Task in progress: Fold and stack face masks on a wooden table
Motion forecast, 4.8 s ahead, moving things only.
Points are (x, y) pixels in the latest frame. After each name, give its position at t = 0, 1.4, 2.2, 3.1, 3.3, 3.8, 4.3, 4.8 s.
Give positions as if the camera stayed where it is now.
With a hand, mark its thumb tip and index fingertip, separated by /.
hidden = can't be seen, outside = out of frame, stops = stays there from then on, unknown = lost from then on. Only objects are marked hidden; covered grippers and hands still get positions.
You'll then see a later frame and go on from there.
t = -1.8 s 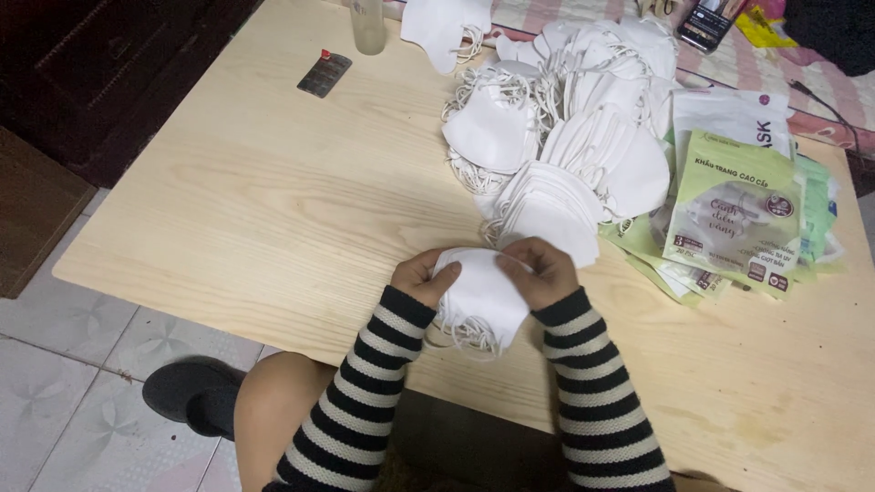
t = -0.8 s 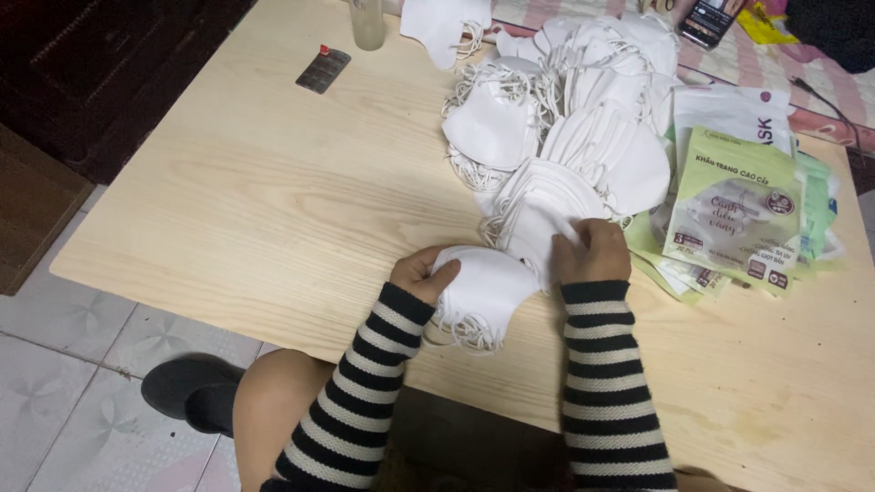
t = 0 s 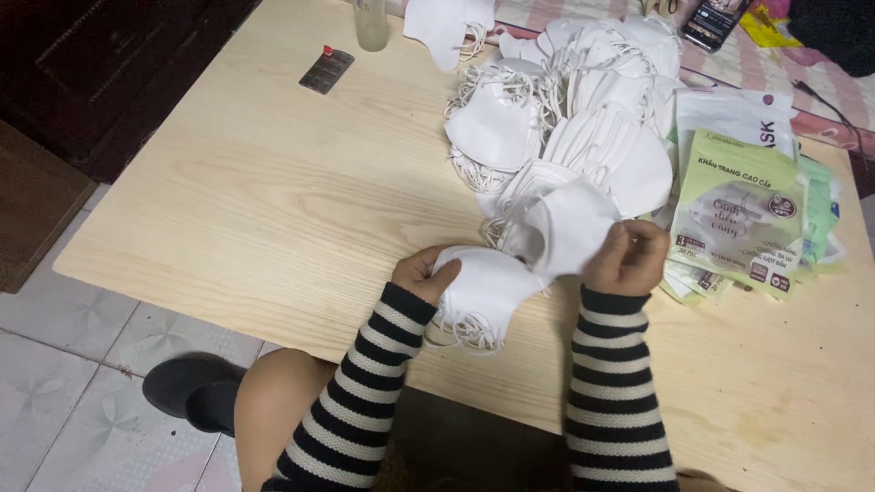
stack of white face masks: (485, 291) (483, 293) (479, 291) (497, 311) (492, 301) (454, 284) (501, 292) (515, 294)
white face mask: hidden (539, 236) (479, 278) hidden hidden hidden hidden hidden
left hand: (458, 260)/(459, 248) (459, 261)/(458, 246) (464, 263)/(459, 242) (445, 246)/(473, 256) (446, 242)/(481, 256) (423, 231)/(426, 255) (488, 240)/(490, 243) (523, 258)/(526, 257)
right hand: (627, 222)/(633, 225) (562, 234)/(569, 231) (491, 268)/(499, 253) (498, 312)/(521, 292) (474, 317)/(531, 265) (436, 294)/(467, 258) (488, 315)/(499, 300) (534, 286)/(537, 275)

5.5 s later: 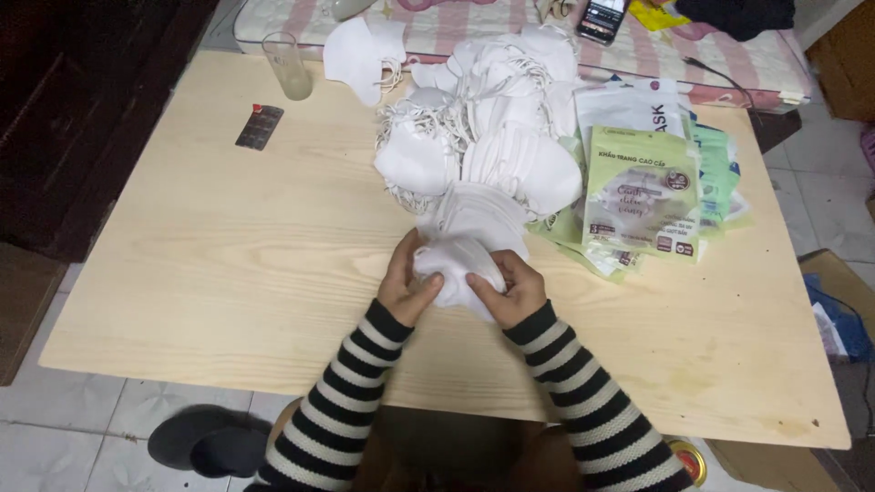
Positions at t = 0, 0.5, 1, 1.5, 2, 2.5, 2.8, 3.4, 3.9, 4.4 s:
stack of white face masks: (458, 271) (434, 319) (437, 317) (439, 317) (440, 320) (442, 325) stops
left hand: (444, 271)/(417, 229) (409, 249)/(423, 255) (410, 254)/(426, 256) (409, 264)/(423, 264) (422, 257)/(434, 253) (429, 256)/(439, 252) stops
right hand: (471, 278)/(481, 262) (450, 330)/(447, 304) (464, 309)/(458, 288) (453, 328)/(454, 292) (447, 335)/(449, 294) (454, 332)/(450, 299) (456, 330)/(453, 291) (452, 336)/(452, 298) (455, 332)/(463, 288) (465, 321)/(453, 296)

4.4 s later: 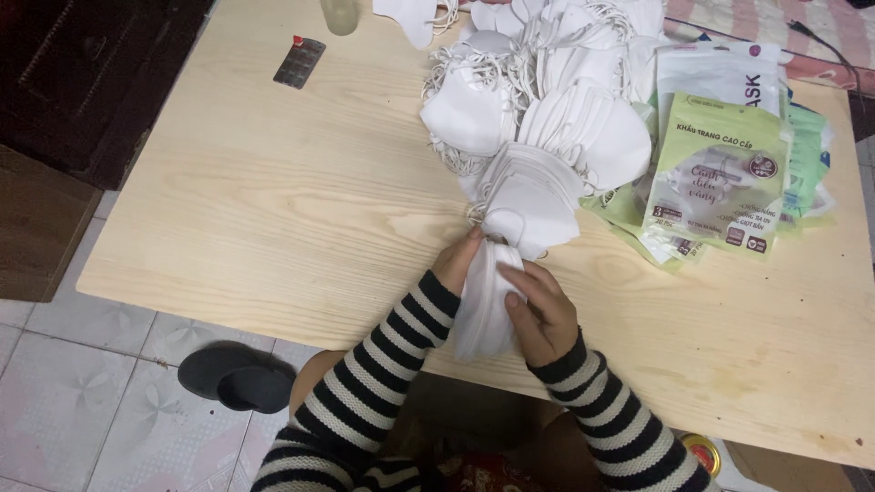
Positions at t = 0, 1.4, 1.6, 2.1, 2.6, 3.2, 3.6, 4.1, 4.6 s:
stack of white face masks: (487, 298) (486, 294) (489, 293) (478, 293) (357, 254) (330, 228) (400, 214) (551, 283) (608, 274)
green plastic mask pouch: (716, 178) (716, 178) (716, 178) (716, 178) (666, 173) (540, 231) (453, 251) (449, 244) (460, 246)
left hand: (475, 222)/(492, 218) (481, 223)/(495, 221) (484, 221)/(495, 222) (469, 230)/(475, 235) (398, 218)/(402, 220) (290, 193)/(348, 189) (344, 170)/(355, 161) (526, 239)/(491, 208) (522, 282)/(507, 222)
right hand: (515, 296)/(505, 268) (510, 298)/(504, 271) (495, 308)/(501, 274) (481, 296)/(504, 247) (610, 262)/(608, 242) (484, 277)/(494, 242) (456, 228)/(450, 204) (556, 285)/(561, 256) (620, 272)/(634, 260)

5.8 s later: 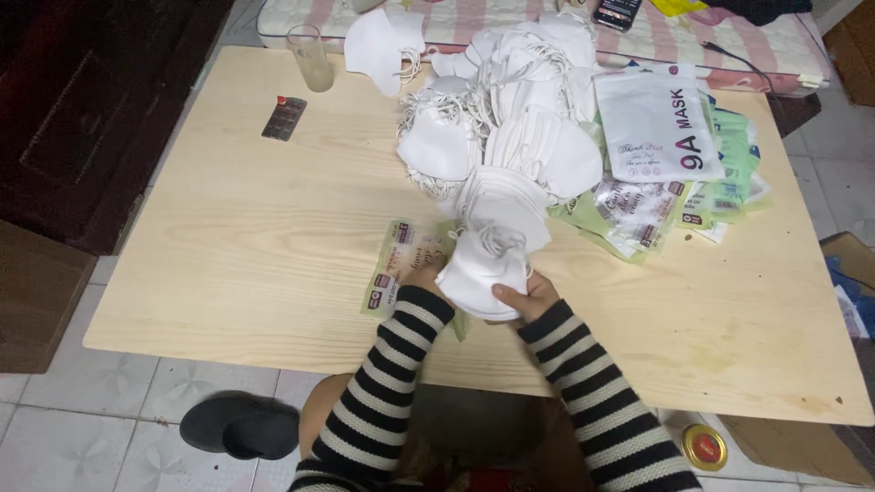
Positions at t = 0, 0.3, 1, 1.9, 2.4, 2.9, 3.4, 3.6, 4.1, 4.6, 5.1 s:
stack of white face masks: (485, 273) (488, 264) (472, 288) (440, 290) (444, 298) (422, 297) (392, 299) (391, 316) (316, 324) (192, 236) (212, 215)
green plastic mask pouch: (414, 271) (399, 266) (405, 274) (380, 274) (379, 284) (378, 289) (399, 304) (408, 320) (335, 312) (198, 224) (217, 203)
left hand: (458, 269)/(450, 265) (442, 269)/(435, 250) (446, 279)/(446, 265) (413, 273)/(411, 256) (415, 297)/(406, 266) (426, 310)/(421, 274) (459, 351)/(462, 318) (375, 337)/(355, 323) (308, 323)/(300, 315) (199, 237)/(178, 262) (439, 239)/(432, 229)
right hand: (486, 289)/(494, 274) (498, 285)/(506, 266) (475, 294)/(480, 283) (458, 307)/(454, 279) (447, 303)/(452, 279) (429, 308)/(435, 282) (423, 316)/(426, 288) (419, 310)/(422, 281) (410, 299)/(408, 267) (511, 248)/(521, 226) (503, 248)/(516, 216)

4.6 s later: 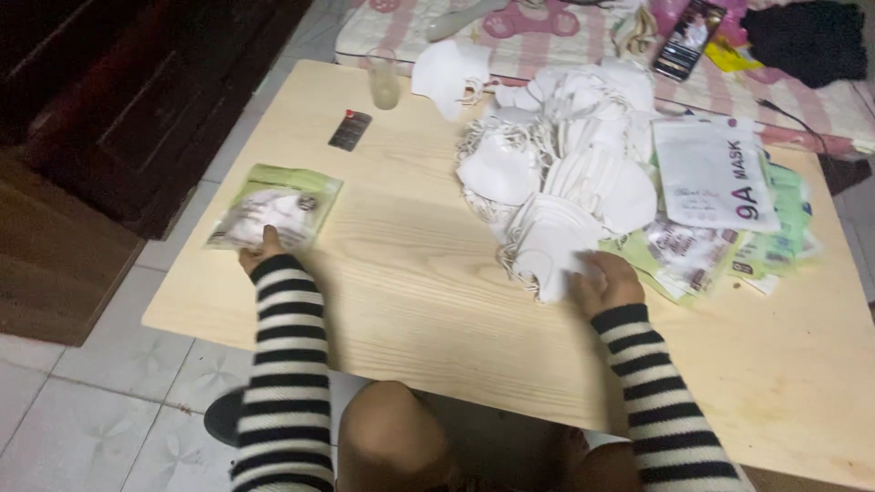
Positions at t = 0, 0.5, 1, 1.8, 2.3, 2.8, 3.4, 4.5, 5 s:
stack of white face masks: (267, 219) (300, 202) stops
green plastic mask pouch: (275, 209) (305, 192) stops
white face mask: (550, 257) (550, 257) (551, 260) (542, 289) (529, 301) (514, 288) hidden hidden hidden
white face mask: hidden hidden hidden (562, 241) (556, 250) (557, 263) (538, 294) (515, 295) (505, 286)
white face mask: hidden hidden hidden hidden hidden hidden (571, 240) (561, 249) (590, 246)
left hand: (276, 221)/(251, 242) (508, 255)/(501, 245) (507, 268)/(507, 259) (520, 272)/(526, 262) (504, 283)/(519, 267) (490, 264)/(491, 262) (500, 259)/(508, 254) (495, 267)/(500, 251) (481, 264)/(481, 241)
right hand: (573, 274)/(586, 255) (558, 275)/(576, 245) (563, 273)/(575, 249) (555, 289)/(561, 274) (567, 274)/(589, 244) (571, 266)/(585, 257) (553, 289)/(562, 289) (561, 275)/(585, 245) (610, 247)/(618, 242)

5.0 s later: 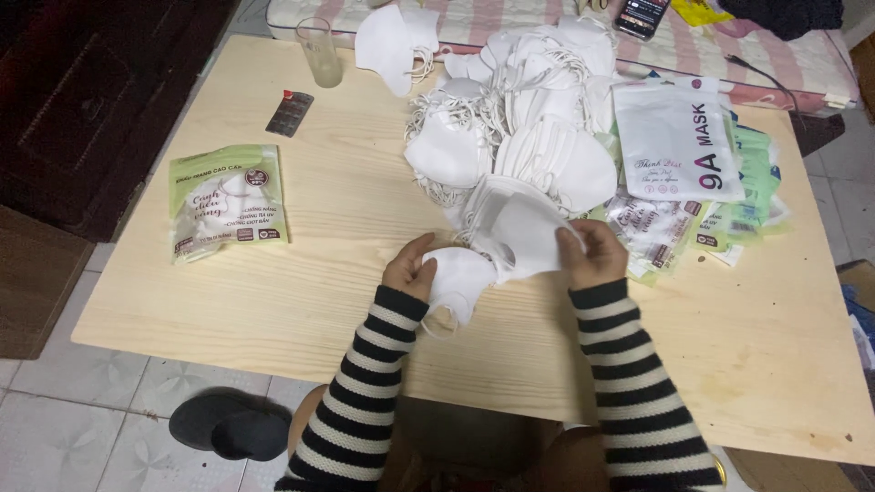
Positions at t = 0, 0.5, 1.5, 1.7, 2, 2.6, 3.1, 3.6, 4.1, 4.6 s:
white face mask: (533, 234) (480, 291) (468, 286) (468, 286) (463, 283) hidden hidden hidden hidden hidden
white face mask: hidden (517, 225) (508, 236) (499, 243) (533, 230) (479, 290) (482, 290) (470, 281) (467, 281) (456, 279)
white face mask: hidden hidden hidden hidden hidden (511, 225) (511, 225) (509, 232) (507, 233) (514, 266)
left hand: (430, 258)/(429, 234) (439, 260)/(435, 231) (442, 259)/(447, 249) (440, 260)/(446, 249) (437, 256)/(444, 246) (441, 259)/(443, 237) (452, 270)/(464, 254) (434, 265)/(453, 260) (432, 264)/(452, 259) (444, 256)/(451, 256)
right hand: (557, 230)/(565, 224) (501, 271)/(507, 264) (523, 261)/(540, 232) (525, 254)/(534, 248) (567, 228)/(574, 225) (503, 271)/(502, 266) (502, 261)/(505, 257) (530, 258)/(548, 241) (529, 253)/(540, 246) (542, 243)/(547, 235)

